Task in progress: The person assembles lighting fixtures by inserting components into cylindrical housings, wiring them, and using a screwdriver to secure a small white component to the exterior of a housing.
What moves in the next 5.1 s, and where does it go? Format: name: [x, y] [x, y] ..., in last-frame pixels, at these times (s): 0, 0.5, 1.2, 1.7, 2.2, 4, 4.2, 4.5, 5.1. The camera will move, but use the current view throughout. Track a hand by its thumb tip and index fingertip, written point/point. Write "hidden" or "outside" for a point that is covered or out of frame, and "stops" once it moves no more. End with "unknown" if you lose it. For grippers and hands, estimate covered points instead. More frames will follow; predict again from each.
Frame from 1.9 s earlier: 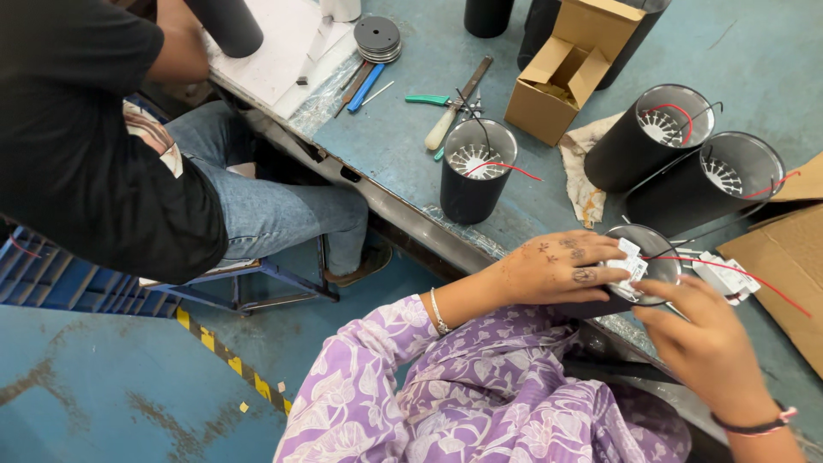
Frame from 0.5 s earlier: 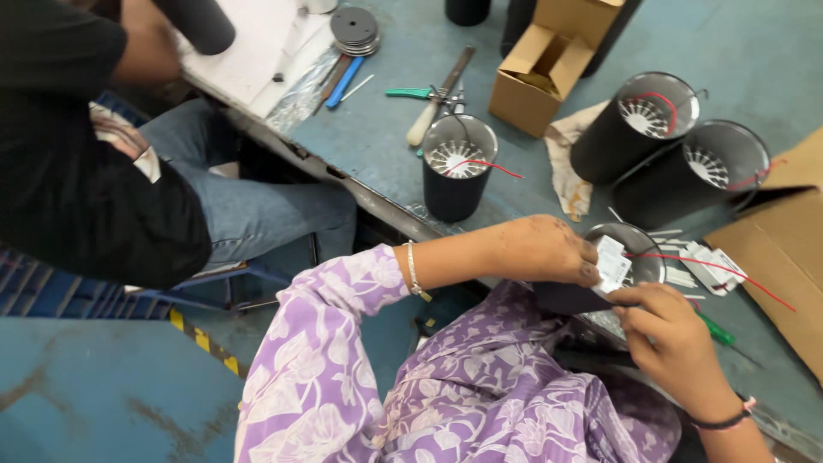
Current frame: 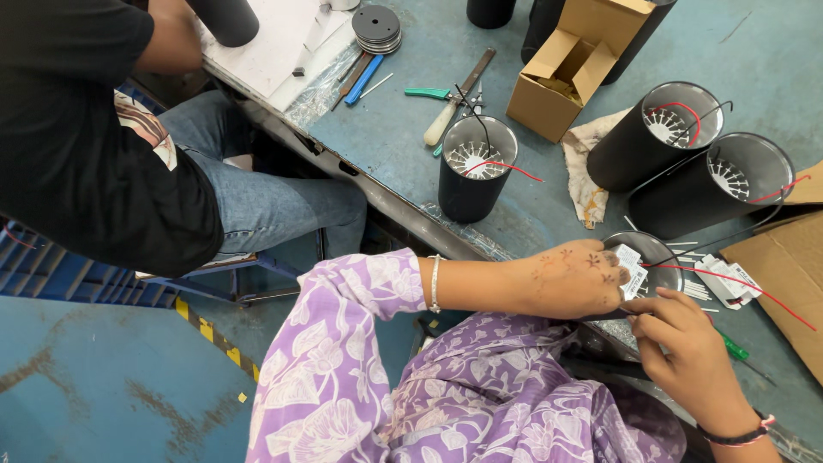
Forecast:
black cylindrical lamp housing: [630, 273] [639, 269] [641, 259] [643, 257] [645, 254] [628, 269] [627, 280] [611, 289] [619, 286]
white LED driver with wires: [629, 271] [634, 275] [634, 269] [634, 264] [634, 260] [633, 276] [634, 279] [660, 264] [660, 264]
left hand: [602, 299]/[597, 296] [598, 302]/[600, 298] [608, 296]/[609, 300] [611, 298]/[609, 299] [620, 301]/[620, 300] [616, 321]/[620, 305] [616, 332]/[622, 307] [415, 74]/[421, 23] outside
right hand: [639, 330]/[635, 324] [634, 322]/[640, 322] [630, 318]/[635, 314] [629, 317]/[631, 307] [627, 311]/[632, 304] unknown

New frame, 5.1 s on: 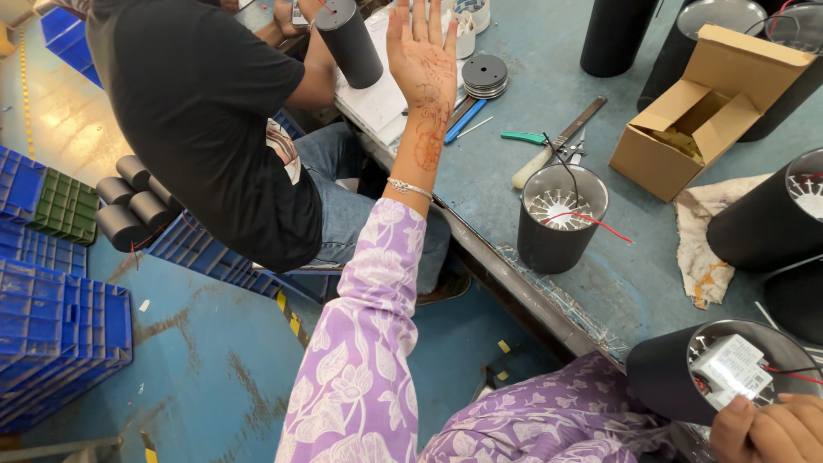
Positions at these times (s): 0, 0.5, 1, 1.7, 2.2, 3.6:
black cylindrical lamp housing: [710, 374] [733, 361] [733, 369] [766, 344] [724, 349] [742, 383]
white LED driver with wires: [732, 369] [732, 369] [732, 369] [762, 343] [753, 351] [753, 351]
left hand: [391, 24]/outside [377, 122]/[403, 106] [370, 166]/[403, 141] [717, 405]/[770, 374] outside/[742, 462] outside
right hand: [741, 399]/[748, 430] [759, 385]/[770, 417] [772, 388]/[775, 419] [773, 371]/[776, 400] outside outside

